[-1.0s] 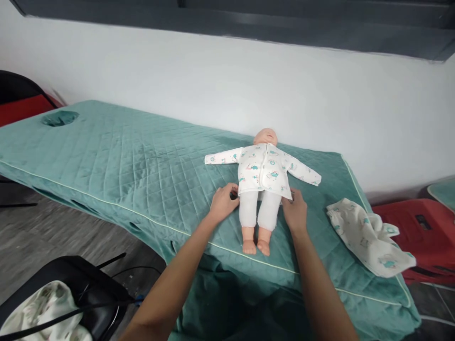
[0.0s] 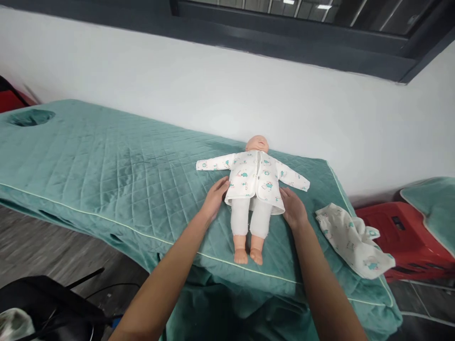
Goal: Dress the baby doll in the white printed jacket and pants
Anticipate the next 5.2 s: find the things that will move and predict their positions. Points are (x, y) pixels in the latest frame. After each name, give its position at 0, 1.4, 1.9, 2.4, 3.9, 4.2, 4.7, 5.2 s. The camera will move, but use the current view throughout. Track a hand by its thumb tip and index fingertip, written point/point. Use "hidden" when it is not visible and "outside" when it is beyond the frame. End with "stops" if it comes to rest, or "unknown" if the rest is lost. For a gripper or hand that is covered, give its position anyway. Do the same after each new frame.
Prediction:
white printed baby jacket: (256, 176) (260, 168) (260, 164) hidden (248, 253) stops
white printed baby pants: (353, 241) (353, 241) (353, 241) (353, 241) (280, 279) (232, 337) (287, 287) (270, 240)
left hand: (230, 182)/(232, 179) (245, 183)/(242, 171) (236, 177)/(238, 180) unknown
right hand: (284, 186)/(277, 186) (277, 186)/(292, 177) (264, 189)/(264, 186) (305, 200)/(303, 202) (292, 298)/(320, 272) unknown

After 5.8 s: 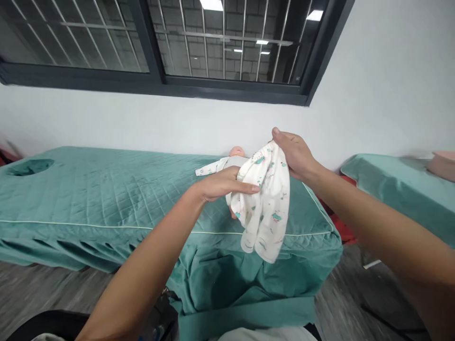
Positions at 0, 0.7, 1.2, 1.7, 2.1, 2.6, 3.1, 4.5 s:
white printed baby pants: (264, 199) (249, 197) (241, 200) (241, 204) (233, 216) (230, 202) (240, 208) (237, 208)
left hand: (261, 187)/(262, 183) (268, 197)/(253, 201) (249, 189)/(249, 191) unknown
right hand: (275, 129)/(278, 151) (257, 164)/(258, 166) (258, 168)/(246, 174) (268, 195)/(270, 187) (242, 195)/(242, 199) (242, 190)/(235, 193) (253, 174)/(244, 176) (254, 191)/(251, 193)

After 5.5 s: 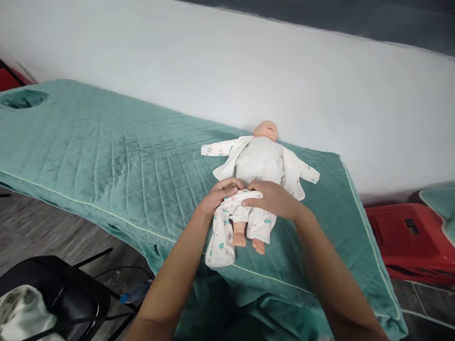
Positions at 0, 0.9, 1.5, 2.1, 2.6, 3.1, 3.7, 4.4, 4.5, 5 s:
white printed baby pants: (238, 221) (241, 216) (249, 214) (251, 234) (253, 243) (250, 240) (246, 230) (245, 208) stops
left hand: (240, 191)/(242, 190) (235, 184)/(238, 184) (251, 199)/(251, 186) (249, 226)/(250, 220) (243, 258)/(247, 244) (234, 246)/(236, 239) (223, 212)/(227, 208) (235, 179)/(234, 176) (235, 177)/(234, 174) (234, 180)/(236, 180)
right hand: (244, 201)/(247, 195) (243, 199)/(239, 188) (249, 192)/(246, 183) (246, 205)/(248, 199) (252, 211)/(248, 211) (245, 218)/(254, 217) (250, 217)/(253, 211) (253, 192)/(256, 191) (253, 189)/(254, 188) (256, 186)/(253, 177)

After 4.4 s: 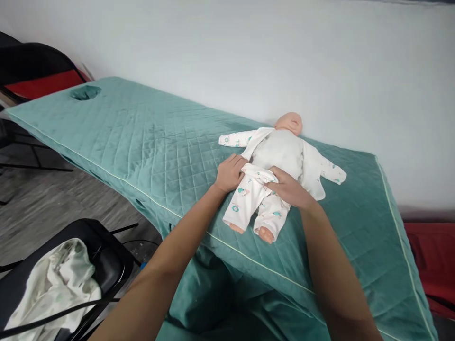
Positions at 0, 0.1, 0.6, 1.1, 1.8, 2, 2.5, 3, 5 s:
white printed baby pants: (256, 199) (256, 198) (257, 199) (259, 197) (262, 190) (265, 186) (263, 193) stops
left hand: (248, 169)/(248, 167) (248, 167)/(248, 165) (247, 171)/(249, 170) (276, 153)/(277, 157) (270, 161)/(263, 162) (259, 145)/(252, 149) (257, 155)/(252, 157) (255, 154)/(251, 152) (261, 160)/(260, 162)
right hand: (265, 183)/(268, 182) (266, 181)/(267, 179) (269, 177)/(267, 168) (270, 182)/(268, 175) (285, 165)/(285, 169) (302, 159)/(302, 166) (296, 172)/(298, 174) (294, 180)/(297, 176) (290, 177)/(289, 172)

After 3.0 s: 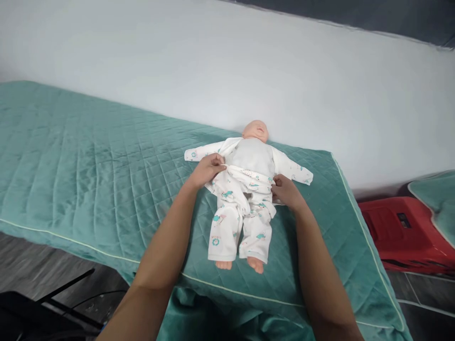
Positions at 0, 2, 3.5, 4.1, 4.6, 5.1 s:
left hand: (228, 170)/(223, 167) (234, 175)/(234, 176) unknown
right hand: (270, 190)/(273, 184) (266, 187)/(264, 182) (273, 182)/(272, 179) (267, 180)/(270, 176) (267, 172)/(271, 176) (269, 165)/(271, 167)

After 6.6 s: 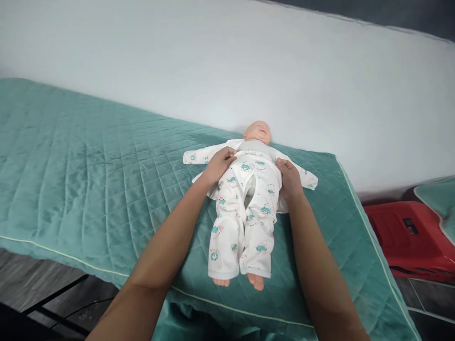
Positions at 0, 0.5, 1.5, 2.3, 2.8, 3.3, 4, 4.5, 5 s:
left hand: (236, 158)/(237, 158) (228, 169)/(231, 167) (230, 176)/(236, 169) (229, 173)/(231, 167) (224, 168)/(228, 166) (234, 175)/(239, 169) (241, 171)/(246, 165) (239, 171)/(245, 165) (238, 173)/(242, 171)
right hand: (277, 158)/(278, 167) (274, 180)/(275, 180) (273, 182)/(269, 179) (274, 183)/(269, 179) (274, 179)/(273, 181) (268, 179)/(266, 177) (267, 174)/(263, 169) (269, 179)/(266, 176) (265, 178)/(262, 175)

